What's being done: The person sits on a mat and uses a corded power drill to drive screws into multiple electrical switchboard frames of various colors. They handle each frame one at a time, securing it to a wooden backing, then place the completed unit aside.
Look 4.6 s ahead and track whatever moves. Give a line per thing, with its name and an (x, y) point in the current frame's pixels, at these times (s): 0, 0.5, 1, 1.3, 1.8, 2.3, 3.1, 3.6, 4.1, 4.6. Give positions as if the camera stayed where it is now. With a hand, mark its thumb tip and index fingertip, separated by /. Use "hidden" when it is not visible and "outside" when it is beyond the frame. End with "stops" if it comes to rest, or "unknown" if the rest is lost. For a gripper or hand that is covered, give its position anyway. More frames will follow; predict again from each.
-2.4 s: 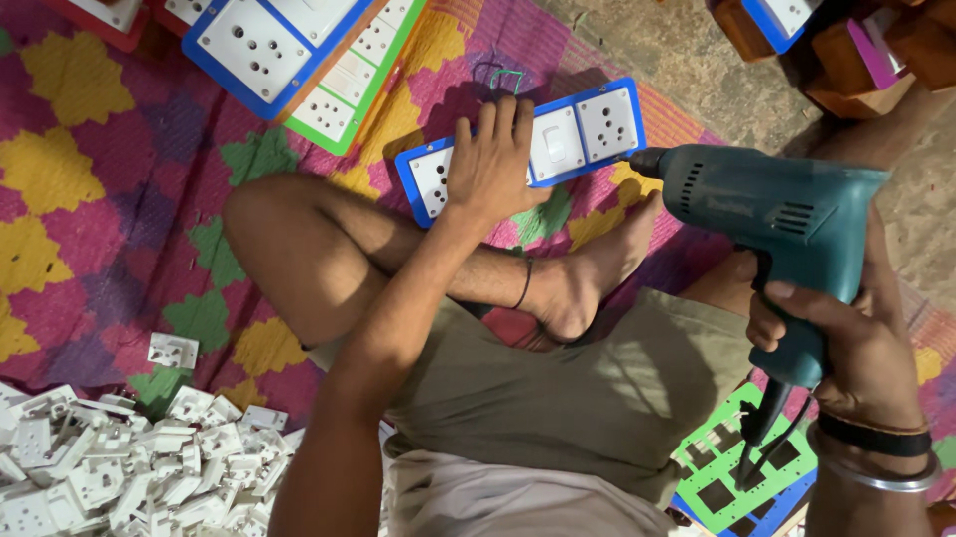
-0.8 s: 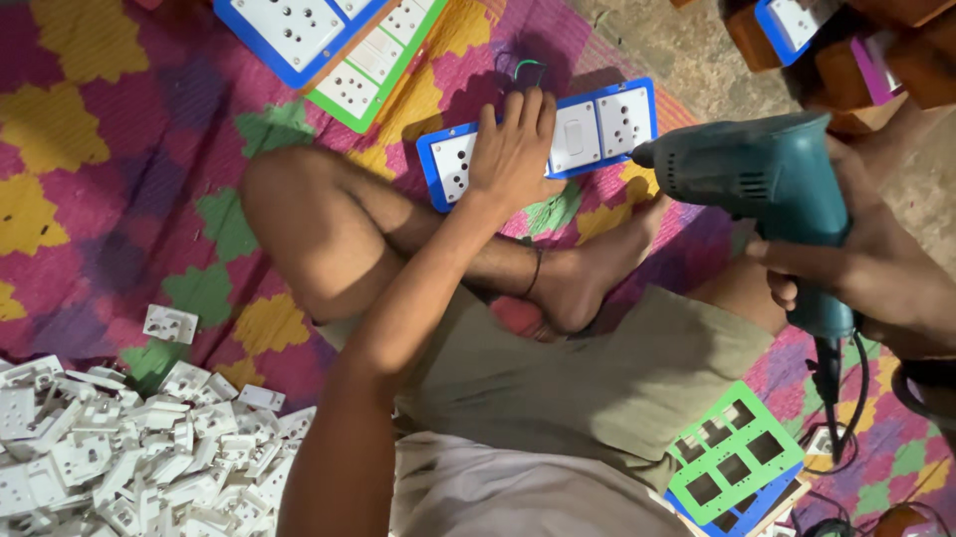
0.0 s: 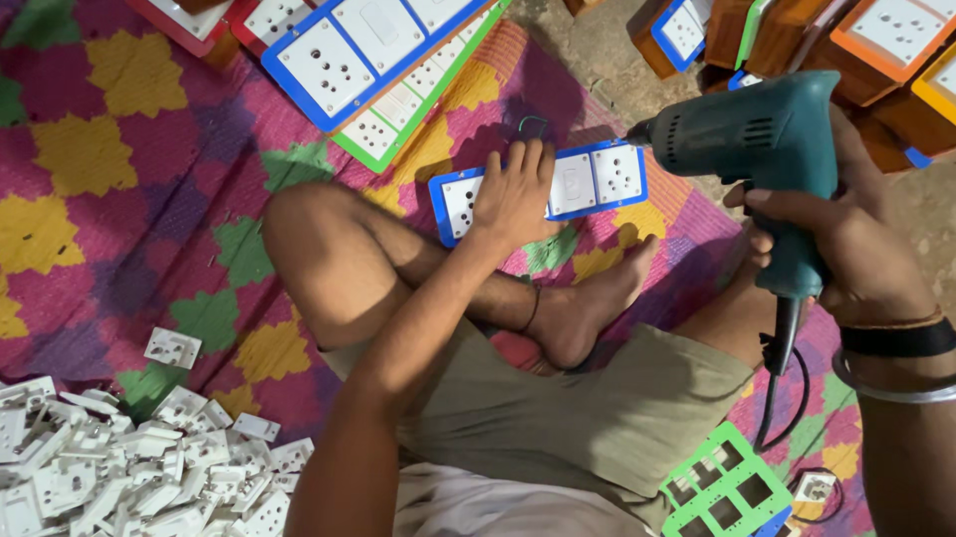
teal corded power drill: (762, 152) (762, 149) (766, 144) (753, 146) (751, 139) (743, 139) (781, 192) (682, 170) (676, 169) (689, 158)
blue-framed switchboard: (539, 191) (539, 191) (539, 191) (539, 191) (539, 191) (539, 191) (601, 184) (616, 173) (607, 174) (607, 174)
left hand: (552, 225)/(544, 147) (556, 226)/(546, 148) (558, 227)/(548, 145) (557, 226)/(547, 149) (557, 227)/(549, 151) (558, 227)/(548, 151) (542, 234)/(539, 152) (533, 232)/(527, 153) stops
right hand: (757, 201)/(787, 102) (766, 195)/(789, 99) (770, 183)/(781, 101) (756, 193)/(777, 96) (744, 190)/(773, 92) (733, 197)/(763, 93) (776, 254)/(802, 175) (691, 232)/(712, 107) (692, 224)/(700, 111) (701, 206)/(705, 118)

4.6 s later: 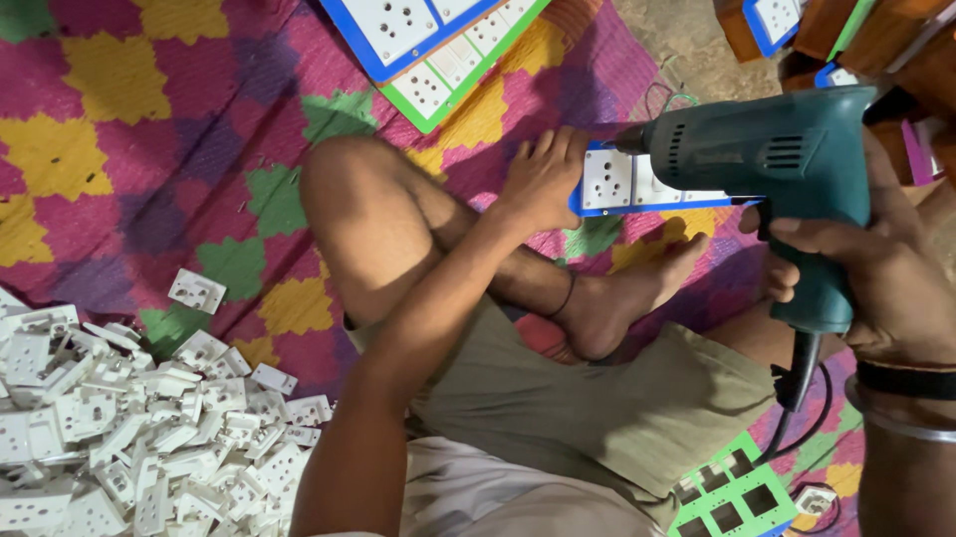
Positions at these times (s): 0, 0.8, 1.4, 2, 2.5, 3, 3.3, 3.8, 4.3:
teal corded power drill: (780, 170) (734, 149) (800, 215) (759, 279) (757, 271) (747, 266) (749, 253) (743, 246) (771, 249)
right hand: (782, 226)/(808, 128) (725, 214)/(761, 84) (791, 291)/(814, 212) (756, 349)/(801, 234) (756, 344)/(794, 245) (743, 342)/(781, 226) (747, 321)/(784, 209) (743, 318)/(775, 209) (777, 320)/(799, 223)

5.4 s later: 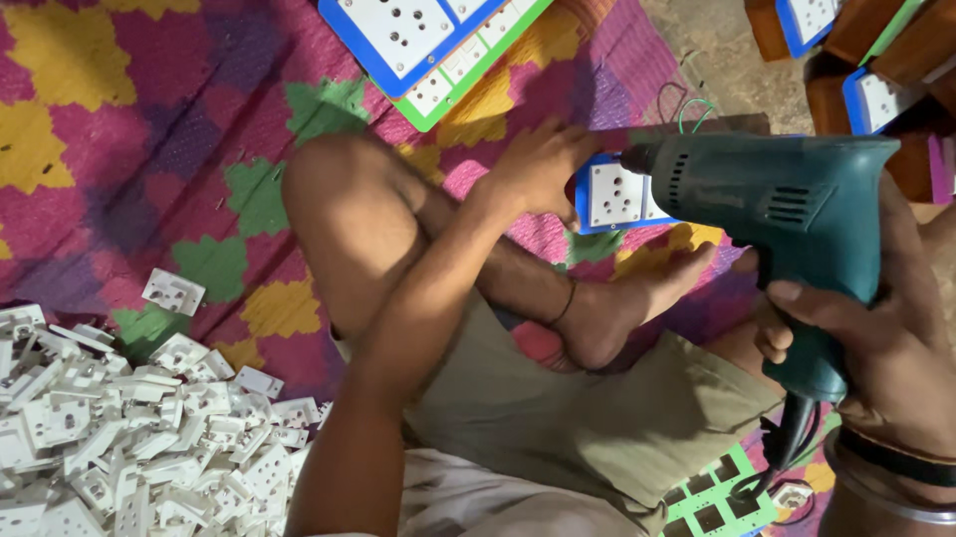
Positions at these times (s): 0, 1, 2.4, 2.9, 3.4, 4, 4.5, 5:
teal corded power drill: (784, 212) (801, 180) (800, 175) (851, 226) (752, 327) (740, 286) (732, 275) (727, 281)
left hand: (567, 226)/(596, 144) (566, 233)/(593, 146) (568, 231)/(594, 140) (600, 171)/(622, 142) (623, 144)/(619, 133) outside outside outside
right hand: (778, 288)/(826, 177) (831, 214)/(756, 181) (804, 208)/(787, 178) (832, 315)/(817, 297) (746, 398)/(805, 315) (722, 361)/(790, 279) (716, 352)/(772, 266) (713, 356)/(772, 272)

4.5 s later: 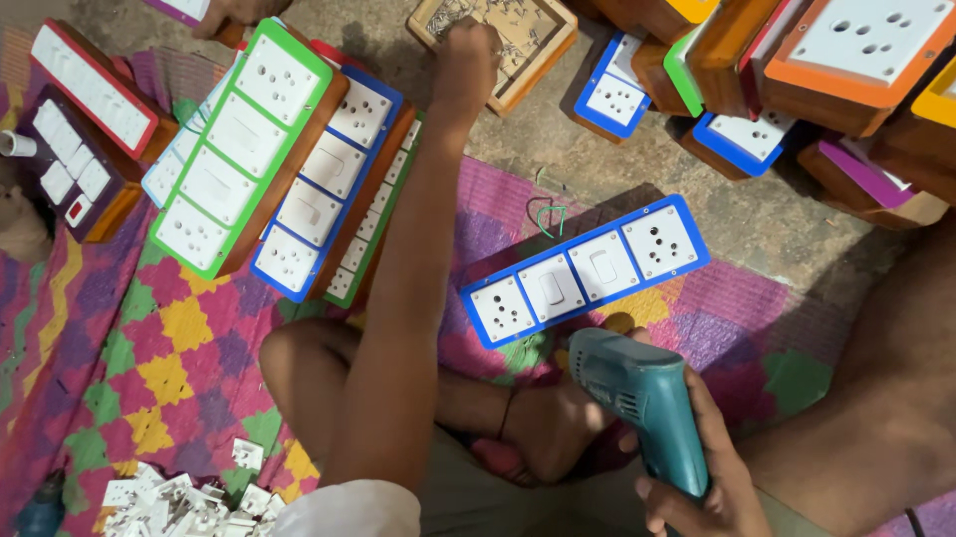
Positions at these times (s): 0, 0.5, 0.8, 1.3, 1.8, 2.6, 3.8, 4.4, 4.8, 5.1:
teal corded power drill: (642, 394) (637, 402) (637, 416) (674, 507) (602, 516) (561, 529) (507, 407) (519, 335) (522, 315) (517, 312)
small metal screw: hidden hidden hidden (469, 300) (503, 304) (504, 310) hidden hidden hidden hidden
left hand: (499, 59)/(496, 45) (492, 44)/(496, 42) (461, 103)/(449, 104) (456, 306)/(466, 295) (486, 304)/(501, 296) (487, 311)/(500, 301) (467, 287)/(470, 274) (468, 288)/(468, 268) (489, 327)/(477, 280) (493, 326)/(479, 276)
right hand: (642, 493)/(688, 375) (637, 498)/(691, 384) (636, 506)/(688, 399) outside/(702, 478) outside/(605, 533) outside/(600, 529) (512, 502)/(527, 367) (522, 405)/(542, 261) (524, 383)/(533, 265) (520, 383)/(530, 268)

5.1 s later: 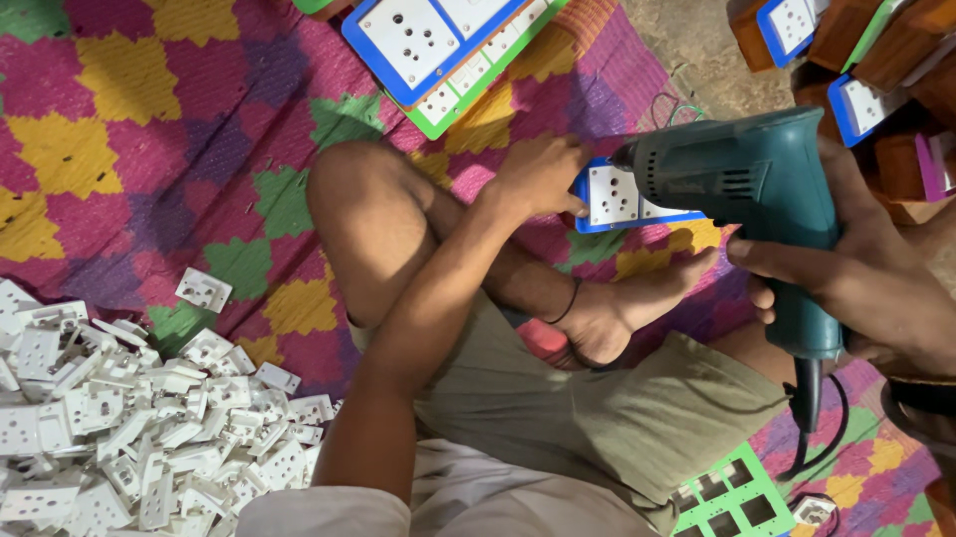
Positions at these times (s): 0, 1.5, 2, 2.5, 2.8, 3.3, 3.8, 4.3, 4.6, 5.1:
teal corded power drill: (754, 188) (751, 321) (760, 330) (719, 321) (731, 310) (729, 326) (796, 378) (837, 333) (819, 323) (823, 313)
blue-framed switchboard: (672, 186) (696, 163) outside outside outside outside hidden hidden hidden hidden
green-framed switchboard: (312, 4) (312, 4) (312, 4) (312, 4) (312, 4) outside (641, 154) (618, 172) stops
left hand: (580, 215)/(581, 161) (589, 221)/(610, 119) (797, 136)/(814, 1) outside outside outside (588, 194)/(634, 102) (598, 220)/(641, 130) (606, 218)/(642, 126) (608, 220)/(644, 129)
right hand: (739, 254)/(780, 150) (730, 381)/(757, 326) (743, 378)/(789, 309) (695, 363)/(755, 312) (705, 343)/(764, 283) (701, 363)/(755, 308) (760, 434)/(790, 388) (797, 395)/(876, 316) (782, 386)/(858, 300) (784, 380)/(853, 315)

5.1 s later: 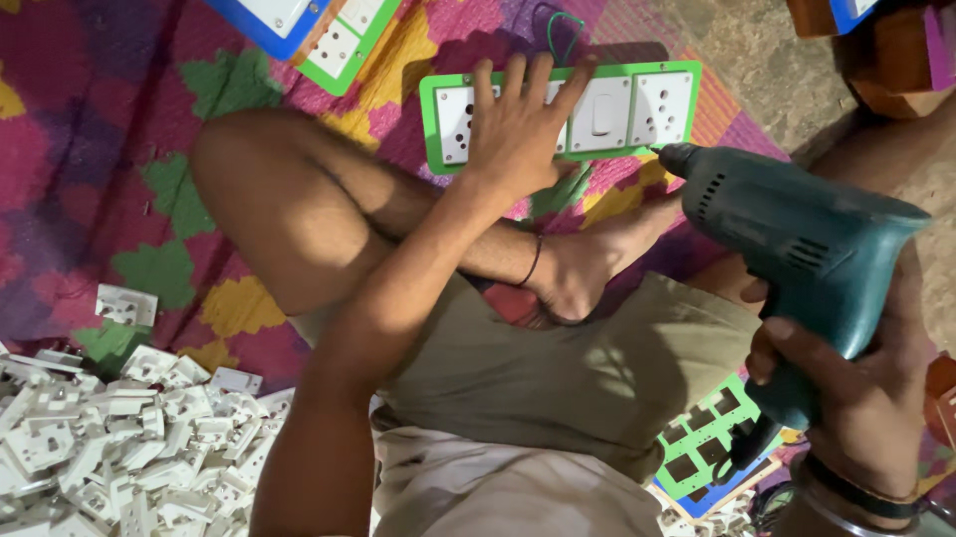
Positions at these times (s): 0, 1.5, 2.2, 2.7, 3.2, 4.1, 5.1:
teal corded power drill: (807, 246) (820, 218) (809, 195) (890, 136) (886, 90) (889, 65) outside
green-framed switchboard: (560, 116) (560, 116) (560, 116) (560, 116) (560, 116) (560, 116) (600, 107)
left hand: (568, 166)/(589, 56) (571, 165)/(588, 55) (565, 160)/(587, 53) (549, 161)/(565, 59) (549, 165)/(564, 64) (557, 167)/(565, 63) (531, 141)/(559, 45)
right hand: (770, 326)/(840, 242) (789, 286)/(792, 253) (787, 257)/(832, 175) (879, 208)/(929, 106) (874, 153)/(922, 57) (870, 132)/(862, 116) outside

